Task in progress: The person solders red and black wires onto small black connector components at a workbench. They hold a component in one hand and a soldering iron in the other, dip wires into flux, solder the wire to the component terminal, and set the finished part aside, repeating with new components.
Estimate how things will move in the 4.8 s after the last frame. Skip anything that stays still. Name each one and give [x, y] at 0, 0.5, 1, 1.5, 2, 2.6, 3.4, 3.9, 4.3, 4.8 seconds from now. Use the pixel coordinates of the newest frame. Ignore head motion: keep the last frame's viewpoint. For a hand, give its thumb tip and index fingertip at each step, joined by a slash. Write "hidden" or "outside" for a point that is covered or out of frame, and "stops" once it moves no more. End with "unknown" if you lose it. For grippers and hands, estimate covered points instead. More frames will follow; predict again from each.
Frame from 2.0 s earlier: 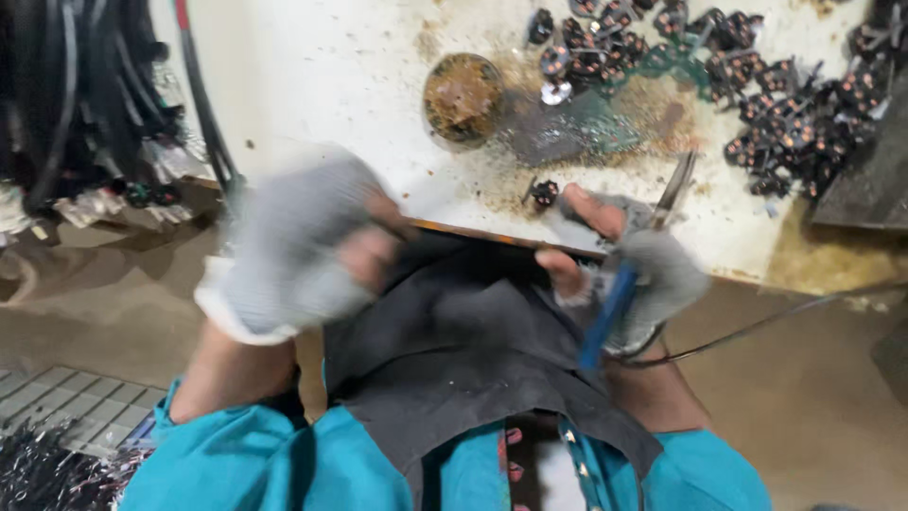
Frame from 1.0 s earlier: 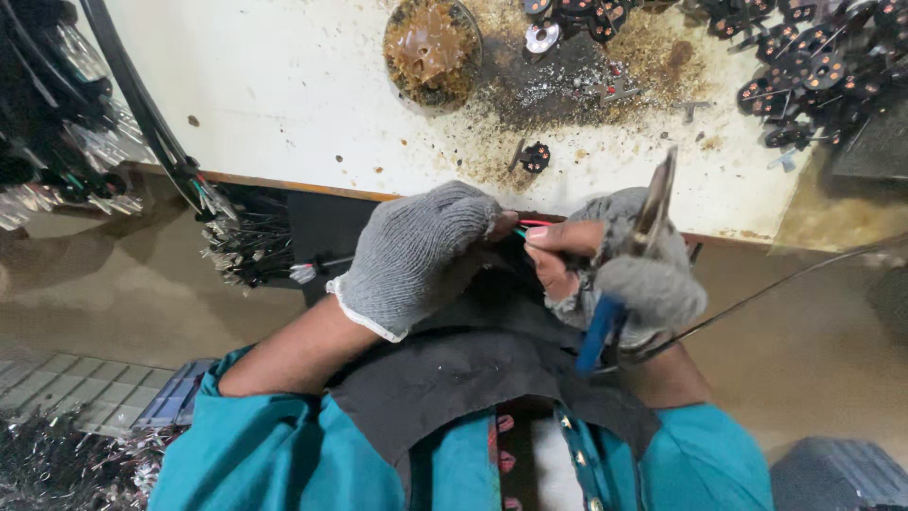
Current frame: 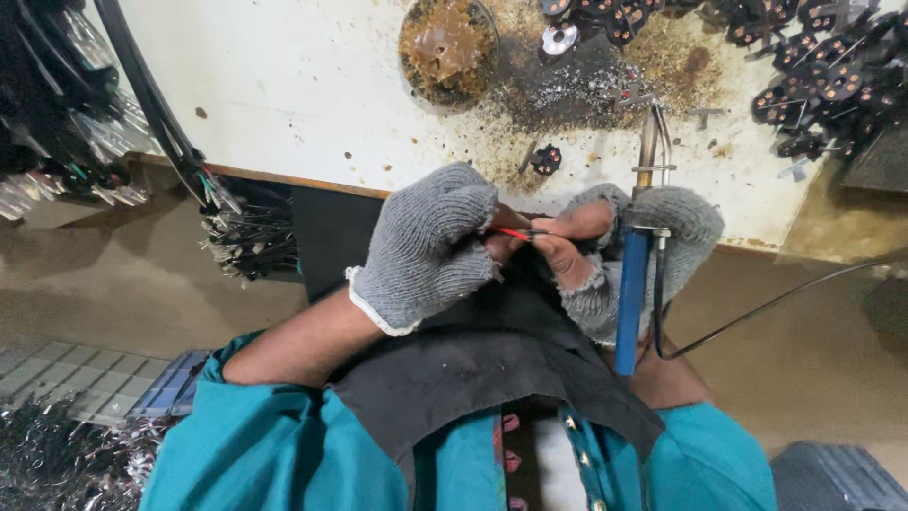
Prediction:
blue-handled soldering iron: [640, 234] [658, 191] [602, 193] [601, 259] [582, 265] [579, 267] [570, 271] [572, 276] [657, 216] [621, 218]
black cable with red and green wires: [490, 231] [348, 109] [430, 188] [491, 196] [501, 195] [502, 194] [505, 194] stops
round black connector with metal pins: [545, 160] [545, 160] [528, 172] stops
left hand: [509, 248]/[499, 228] [391, 106]/[377, 117] [473, 186]/[460, 173] [507, 208]/[502, 182] [507, 211]/[501, 181] [512, 214]/[508, 170] [512, 212]/[505, 175] [512, 214]/[505, 173] [516, 209]/[504, 178] [510, 210]/[507, 166]
right hand: [553, 235]/[573, 219] [572, 177]/[601, 161] [525, 206]/[562, 174] [553, 275]/[577, 225] [547, 261]/[564, 235] [549, 258]/[559, 251] [551, 261]/[566, 278] [547, 255]/[569, 281] [630, 203]/[618, 180] [542, 213]/[553, 193]

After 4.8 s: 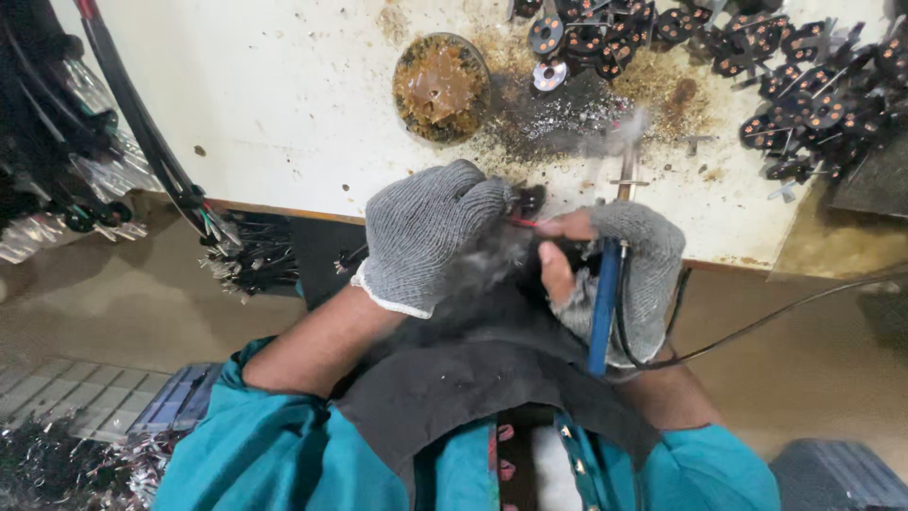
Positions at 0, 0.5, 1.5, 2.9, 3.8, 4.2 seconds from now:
blue-handled soldering iron: [614, 246] [622, 270] [662, 229] [580, 227] [585, 257] [567, 289]
black cable with red and green wires: [505, 220] [498, 258] [326, 136] [477, 216] [480, 218] [489, 214]
round black connector with metal pins: [529, 199] [527, 242] [350, 60] [508, 201] stops
left hand: [506, 236]/[502, 196] [501, 267]/[501, 235] [375, 130]/[355, 142] [488, 239]/[480, 204] [498, 214]/[482, 205] [493, 221]/[490, 195]
right hand: [538, 240]/[547, 221] [549, 255]/[545, 251] [572, 214]/[640, 210] [523, 212]/[530, 198] [529, 271]/[550, 217] [536, 283]/[546, 258]

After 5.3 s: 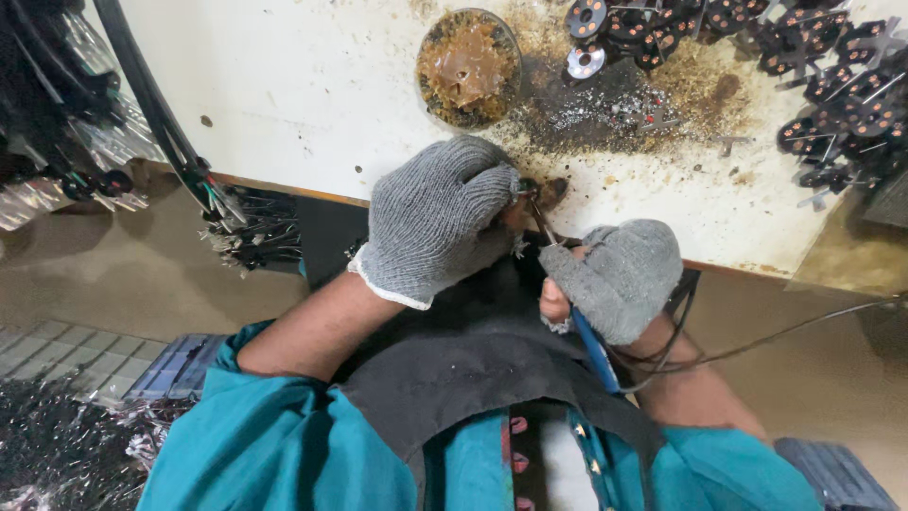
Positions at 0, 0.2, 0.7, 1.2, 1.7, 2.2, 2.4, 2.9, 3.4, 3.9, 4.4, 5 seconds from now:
blue-handled soldering iron: [572, 291] [579, 292] [572, 291] [580, 290] [582, 289] [755, 121] [752, 99] [674, 224] [646, 201] [587, 249] [661, 240] [594, 243]
black cable with red and green wires: [508, 206] [508, 205] [509, 206] [510, 206] [511, 205] [513, 201] [516, 200] [514, 201] [513, 199] [517, 196] [517, 199] [499, 188]
round black connector with metal pins: hidden hidden hidden hidden hidden hidden [697, 100] [586, 191] [602, 152] [580, 165] stops
left hand: [514, 216]/[510, 186] [516, 212]/[513, 185] [517, 214]/[512, 184] [511, 225]/[513, 186] [510, 223]/[512, 185] [511, 210]/[504, 193] [513, 205]/[507, 189] [515, 203]/[504, 193] [512, 209]/[501, 197] [513, 209]/[507, 188] [512, 214]/[509, 186] [490, 226]/[494, 188]
right hand: [545, 268]/[547, 266] [554, 274]/[559, 271] [545, 282]/[550, 265] [545, 285]/[558, 255] [561, 257]/[565, 250] [675, 105]/[751, 64] [638, 52]/[683, 34] [584, 199]/[645, 181] [596, 172]/[599, 150] [569, 214]/[564, 203] [595, 205]/[616, 180] [549, 208]/[540, 190]

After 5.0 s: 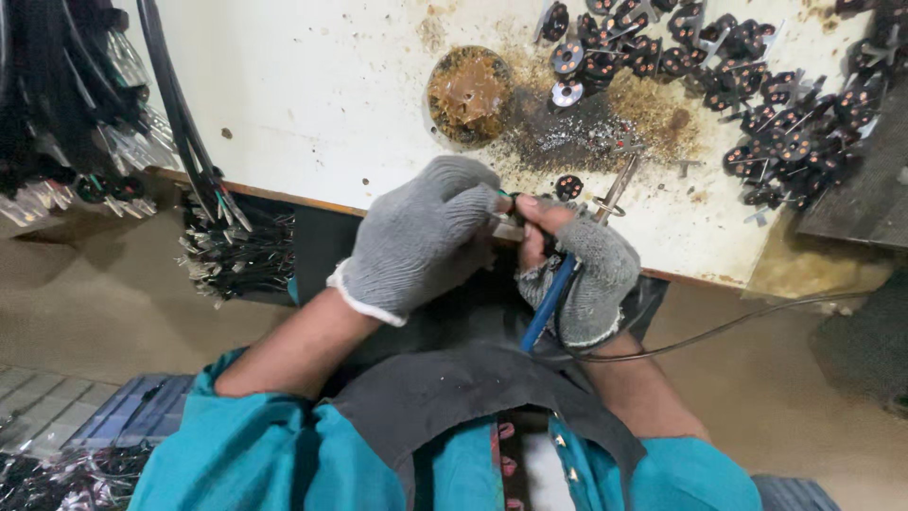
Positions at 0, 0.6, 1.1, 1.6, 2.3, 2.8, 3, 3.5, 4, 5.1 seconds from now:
blue-handled soldering iron: [577, 251] [600, 239] [610, 224] [603, 234] [653, 288] [633, 278] [625, 281] [629, 274] [626, 267] [636, 234]
black cable with red and green wires: [494, 202] [580, 42] hidden hidden hidden hidden hidden hidden hidden hidden
round black connector with metal pins: [518, 206] [598, 66] hidden hidden hidden hidden hidden hidden hidden hidden
black cable with red and green wires: hidden hidden [139, 24] [139, 67] [479, 284] [495, 277] [481, 264] [483, 282] [480, 276] [354, 111]
left hand: [485, 236]/[490, 200] [624, 48]/outside [243, 133]/[235, 131] [155, 114]/[121, 102] [439, 311]/[451, 280] [518, 289]/[505, 281] [507, 279]/[490, 283] [517, 305]/[502, 256] [509, 296]/[507, 266] [395, 117]/[379, 120]
right hand: [537, 221]/[530, 204] [573, 213]/[574, 180] [556, 200]/[565, 177] [552, 205]/[565, 179] [554, 269]/[566, 253] [543, 279]/[554, 266] [528, 279]/[528, 264] [537, 286]/[554, 273] [537, 268]/[551, 261] [574, 205]/[589, 202]

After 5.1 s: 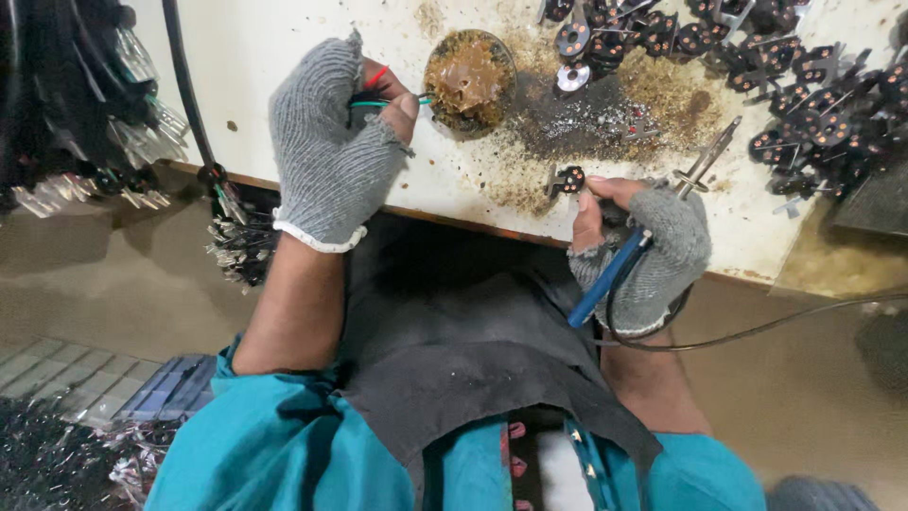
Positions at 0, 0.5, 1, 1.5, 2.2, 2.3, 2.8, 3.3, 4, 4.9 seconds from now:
blue-handled soldering iron: [651, 224] [631, 214] [603, 236] [621, 279] [594, 297] [592, 295] [582, 299] [591, 299] [577, 303] [698, 250]
round black connector with metal pins: [569, 180] [568, 181] [538, 200] [545, 199] stops
black cable with red and green wires: [357, 99] [366, 96] [456, 217] [503, 218] [515, 218] [517, 217] stops
left hand: [400, 105]/[384, 109] [407, 96]/[390, 100] [494, 228]/[491, 218] [518, 243]/[523, 206] [521, 239]/[513, 207] [522, 244]/[513, 208] [528, 236]/[514, 211] [526, 239]/[511, 207] [533, 230]/[512, 209] [524, 217]/[517, 198]
right hand: [586, 194]/[601, 191] [571, 203]/[584, 181] [521, 221]/[574, 205] [574, 297]/[602, 251] [563, 275]/[578, 269] [562, 274]/[577, 272] [560, 275]/[575, 270] [558, 286]/[570, 266] [554, 291]/[563, 285] [609, 226]/[647, 209]

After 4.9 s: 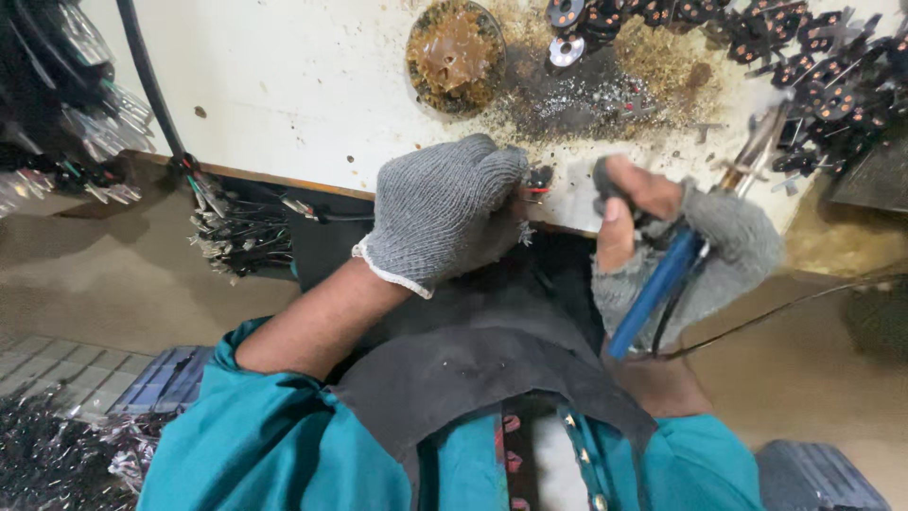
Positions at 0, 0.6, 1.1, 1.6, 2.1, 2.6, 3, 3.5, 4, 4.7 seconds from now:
blue-handled soldering iron: [695, 230] [614, 213] [624, 222] [627, 240] [620, 257] [665, 192] [661, 203] [653, 196] [656, 234] [594, 218]
round black connector with metal pins: [539, 179] [537, 178] [540, 182] [530, 210] [492, 190] outside outside [460, 112] [540, 206] [493, 185]
black cable with red and green wires: [514, 196] [515, 195] [497, 206] [503, 230] [474, 250] [333, 75] [342, 76] [343, 79] [490, 242] [457, 201]
left hand: [516, 201]/[508, 181] [519, 211]/[505, 182] [514, 207]/[505, 193] [507, 247]/[519, 214] [506, 265]/[492, 252] [389, 70]/[371, 80] [401, 72]/[377, 70] [399, 65]/[370, 81] [520, 272]/[504, 269] [482, 200]/[469, 182]
right hand: [603, 208]/[644, 189] [542, 209]/[577, 179] [541, 213]/[604, 202] [537, 244]/[568, 229] [533, 266]/[546, 258] [573, 169]/[663, 170] [570, 173]/[649, 171] [571, 180]/[632, 185] [551, 231]/[571, 193] [526, 201]/[541, 179]

